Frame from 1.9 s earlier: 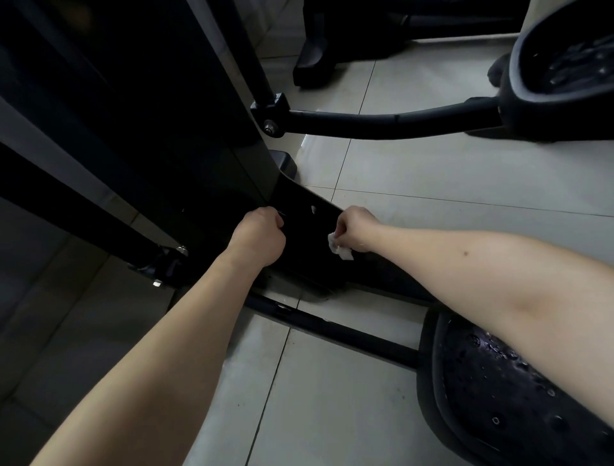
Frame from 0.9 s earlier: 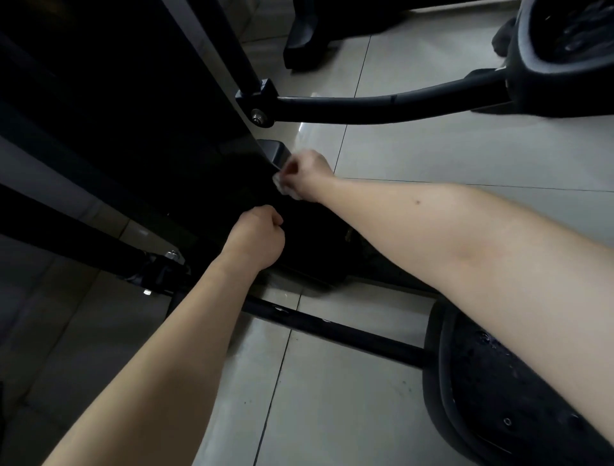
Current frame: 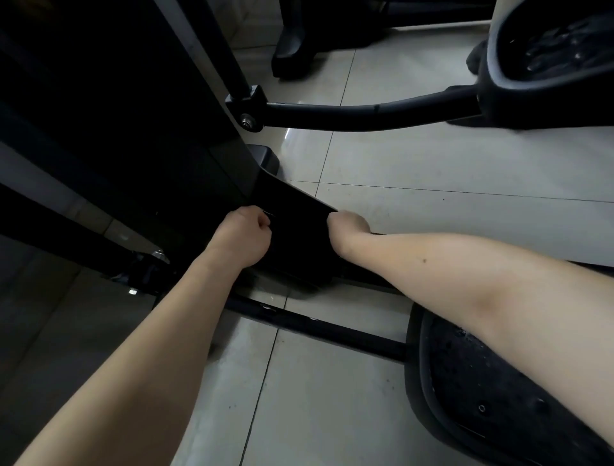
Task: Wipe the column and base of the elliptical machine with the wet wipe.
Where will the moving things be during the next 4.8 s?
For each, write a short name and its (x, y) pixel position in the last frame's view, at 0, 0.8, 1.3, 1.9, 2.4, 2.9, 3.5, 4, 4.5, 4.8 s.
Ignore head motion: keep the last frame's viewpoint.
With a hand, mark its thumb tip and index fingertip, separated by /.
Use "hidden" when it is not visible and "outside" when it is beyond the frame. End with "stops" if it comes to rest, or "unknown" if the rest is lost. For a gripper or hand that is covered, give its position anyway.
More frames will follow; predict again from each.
white wet wipe: hidden (322, 215) (333, 232) (379, 221) (408, 229) (386, 236) (349, 245) (383, 255) (413, 276) (342, 267)
left hand: (261, 224)/(267, 218) (310, 229)/(307, 207) (324, 216)/(320, 221) (373, 225)/(358, 200) (394, 229)/(394, 222) (332, 242)/(342, 236) (321, 237)/(325, 231) (324, 237)/(327, 233) (322, 237)/(325, 232) (315, 238)/(320, 235)
right hand: (349, 229)/(339, 229) (331, 216)/(323, 212) (329, 217)/(321, 222) (378, 215)/(382, 208) (410, 229)/(404, 216) (388, 239)/(391, 230) (355, 249)/(355, 247) (387, 249)/(382, 250) (417, 276)/(415, 272) (347, 273)/(349, 268)

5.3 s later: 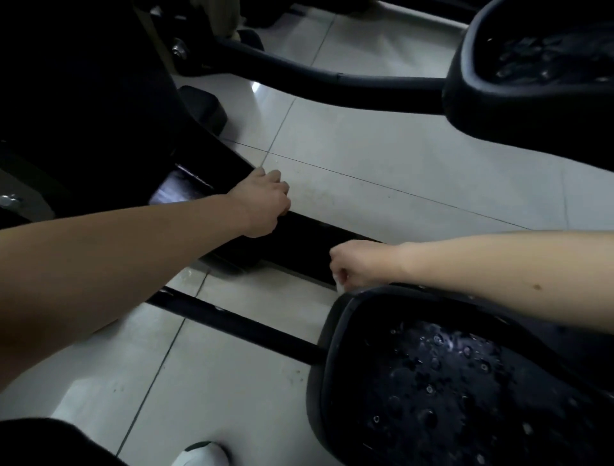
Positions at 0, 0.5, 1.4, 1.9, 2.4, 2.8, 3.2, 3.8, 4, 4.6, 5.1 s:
white wet wipe: (339, 284) (342, 266) (427, 236) (448, 243) (418, 237) (397, 239) (355, 246) (418, 278) (446, 289) (475, 315) (473, 308)
left hand: (273, 213)/(279, 212) (306, 226)/(312, 227) (399, 224)/(394, 215) (456, 234)/(434, 234) (424, 228)/(414, 235) (405, 226)/(402, 228) (333, 218)/(332, 221) (351, 220)/(348, 225) (362, 223)/(359, 226) (376, 223)/(374, 228) (383, 228)/(381, 232)
right hand: (346, 286)/(346, 285) (350, 272)/(351, 265) (443, 227)/(436, 225) (456, 238)/(454, 237) (432, 245)/(434, 234) (405, 233)/(410, 222) (355, 228)/(351, 225) (416, 273)/(416, 269) (435, 283)/(435, 278) (476, 317)/(475, 310) (469, 302)/(466, 297)

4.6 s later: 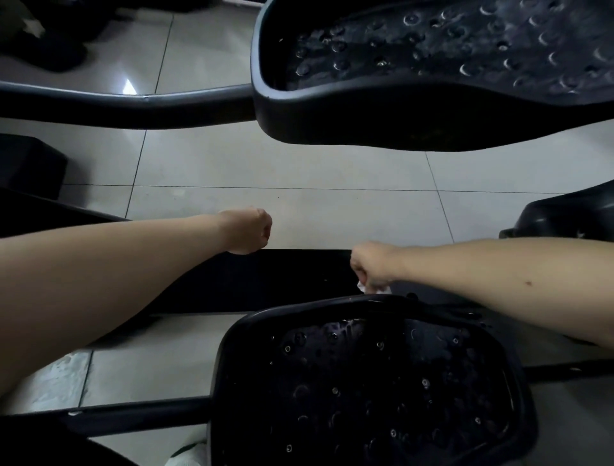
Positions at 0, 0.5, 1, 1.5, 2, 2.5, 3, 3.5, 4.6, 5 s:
white wet wipe: (374, 289) (374, 281) (355, 296) (349, 292) (422, 282) (334, 283) (451, 287) (409, 276) (474, 259) (496, 253)
left hand: (262, 233)/(263, 238) (272, 235)/(272, 239) (291, 239)/(294, 244) (322, 240)/(324, 241) (336, 247)/(341, 241) (317, 237)/(325, 235) (333, 238)/(337, 235) (348, 242)/(351, 238) (338, 243)/(340, 239) (338, 242)/(340, 238)
right hand: (376, 290)/(372, 285) (370, 277)/(367, 272) (360, 296)/(355, 291) (351, 290)/(347, 287) (416, 275)/(413, 271) (336, 280)/(342, 284) (445, 281)/(448, 277) (409, 270)/(405, 271) (492, 285)/(484, 278) (481, 285)/(485, 264)

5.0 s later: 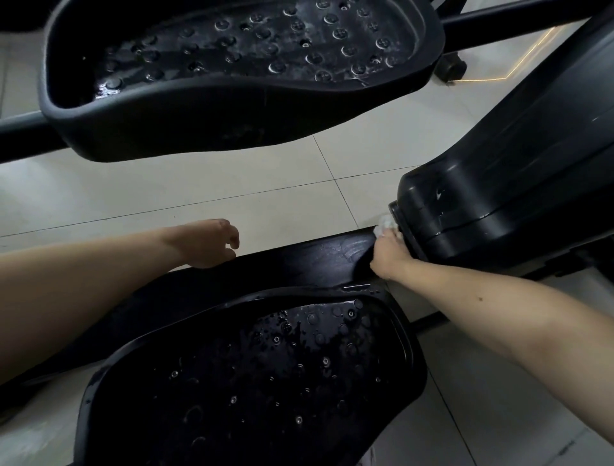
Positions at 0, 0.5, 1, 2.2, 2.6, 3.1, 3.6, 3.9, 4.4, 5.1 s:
white wet wipe: (385, 226) (378, 253) (320, 270) (25, 303) (71, 277) (82, 292) (91, 361) (86, 276) (12, 341) outside
left hand: (232, 249)/(237, 244) (229, 250)/(233, 245) (209, 255)/(212, 249) outside (38, 295)/(37, 281) (59, 286)/(62, 286) outside outside/(5, 342) outside outside
right hand: (379, 257)/(380, 237) (383, 257)/(384, 260) (323, 264)/(330, 261) (41, 279)/(34, 274) (88, 261)/(77, 252) (71, 280)/(79, 279) (106, 354)/(101, 360) (92, 273)/(91, 271) (8, 330)/(5, 328) outside

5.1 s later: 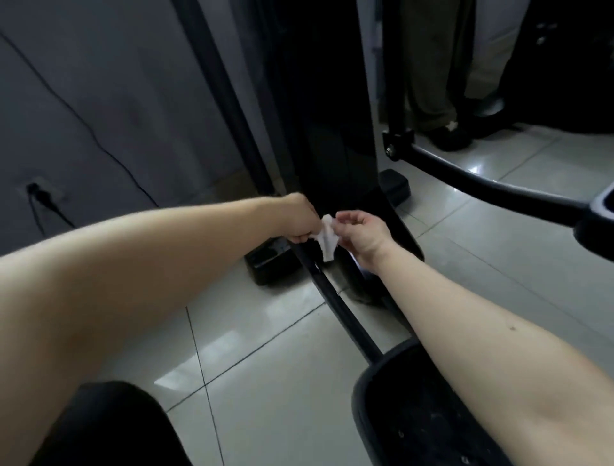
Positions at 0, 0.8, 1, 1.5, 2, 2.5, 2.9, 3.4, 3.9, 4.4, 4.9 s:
white wet wipe: (327, 237) (281, 244) (283, 227) (283, 193) (311, 207) (301, 192) (315, 216) (277, 220) (272, 218) (300, 262) (281, 241)
left hand: (311, 230)/(312, 236) (282, 247)/(279, 249) (277, 241)/(281, 243) (265, 243)/(270, 227) (272, 241)/(278, 226) (270, 249)/(280, 240) (271, 252)/(279, 245) (270, 255)/(279, 250) (261, 261)/(269, 253) (275, 256)/(277, 251) (270, 258)/(274, 260)
right hand: (331, 227)/(334, 220) (280, 241)/(277, 246) (288, 226)/(283, 232) (292, 187)/(289, 189) (317, 202)/(318, 205) (311, 188)/(308, 193) (320, 219)/(319, 221) (282, 224)/(278, 226) (273, 221)/(274, 219) (306, 267)/(310, 273) (294, 248)/(285, 252)

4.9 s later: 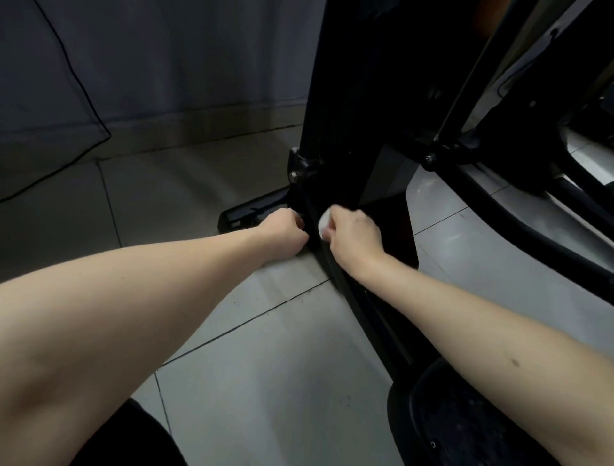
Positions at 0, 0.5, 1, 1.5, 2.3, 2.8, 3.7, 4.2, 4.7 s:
white wet wipe: (325, 223) (317, 201) (362, 295) (389, 329) (369, 292) (359, 287) (342, 277) (374, 313) (356, 260)
left hand: (299, 237)/(299, 240) (295, 241)/(301, 239) (316, 250)/(320, 247) (324, 260)/(327, 260) (328, 268)/(329, 267) (318, 264)/(321, 263) (297, 255)/(301, 257) (307, 258)/(311, 255) (341, 258)/(345, 251)
right hand: (337, 235)/(329, 237) (323, 197)/(327, 205) (355, 281)/(366, 288) (372, 314)/(387, 318) (356, 277)/(375, 287) (378, 309)/(365, 310) (350, 278)/(348, 277) (385, 317)/(389, 317) (346, 259)/(342, 256)

